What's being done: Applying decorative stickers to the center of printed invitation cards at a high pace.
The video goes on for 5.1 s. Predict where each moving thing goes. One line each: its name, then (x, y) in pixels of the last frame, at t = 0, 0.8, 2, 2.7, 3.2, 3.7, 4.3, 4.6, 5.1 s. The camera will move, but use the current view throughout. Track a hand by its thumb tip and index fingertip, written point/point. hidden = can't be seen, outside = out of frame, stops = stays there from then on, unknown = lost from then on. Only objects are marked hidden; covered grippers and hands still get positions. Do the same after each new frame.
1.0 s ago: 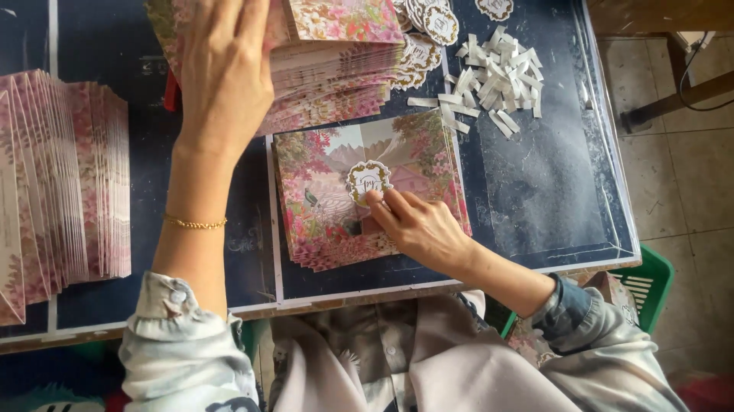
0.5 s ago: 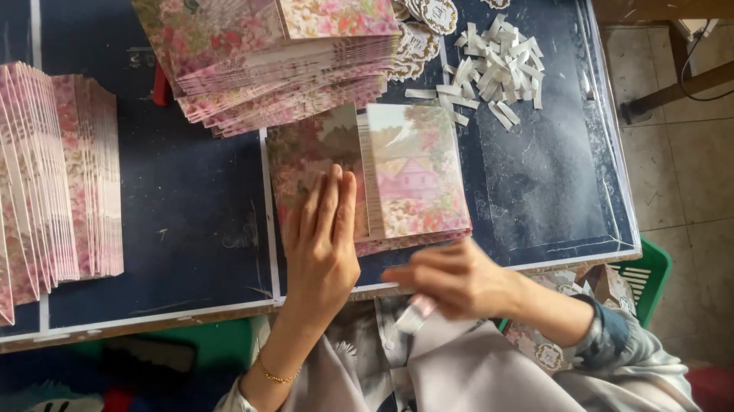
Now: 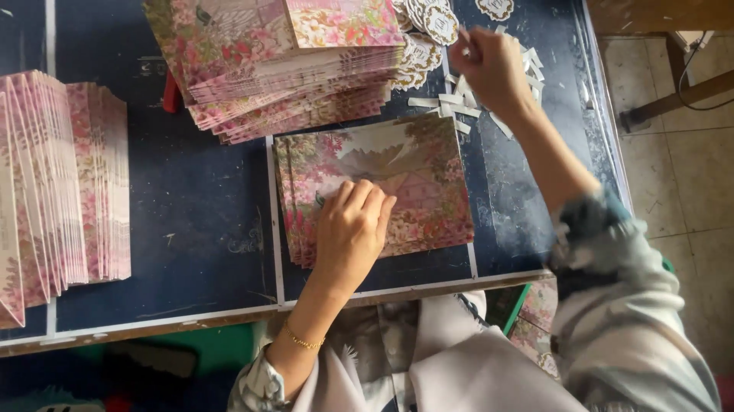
gold-edged monogram sticker: (440, 24) (470, 32) (360, 171) (391, 194) (389, 195) (388, 200) (379, 188) (396, 168) (381, 187)
pink craft knife: (468, 44) (511, 28) (465, 98) hidden hidden hidden (387, 227) (439, 154) (413, 167)
left hand: (393, 201)/(381, 204) (385, 192)/(377, 200) (375, 190)/(364, 192) (387, 220)/(387, 210) (395, 224)/(383, 227) (399, 222)/(386, 224) (390, 197)/(389, 217) (359, 193)/(369, 197) (358, 204)/(355, 177)
right hand: (452, 55)/(471, 73) (498, 31)/(501, 53) (432, 113)/(433, 97) (408, 206)/(374, 187) (403, 217)/(367, 194) (431, 193)/(406, 178) (394, 213)/(395, 211) (416, 166)/(428, 166) (400, 179)/(407, 172)

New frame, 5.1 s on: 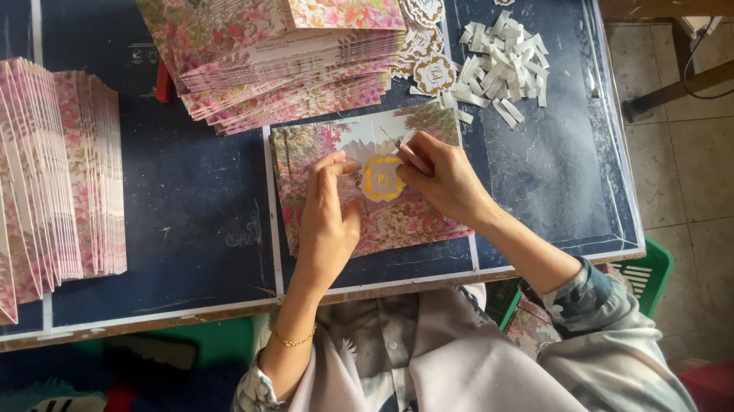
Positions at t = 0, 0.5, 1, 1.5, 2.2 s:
pink craft knife: (414, 158) (405, 151) (398, 147) (390, 148) (503, 158)
left hand: (358, 197)/(354, 168) (363, 195)/(356, 171) (364, 193)/(364, 171) (367, 193)/(368, 174) (352, 207)/(328, 158)
right hand: (401, 170)/(408, 163) (400, 164)/(407, 160) (398, 165)/(400, 153) (391, 165)/(391, 154) (432, 185)/(461, 143)

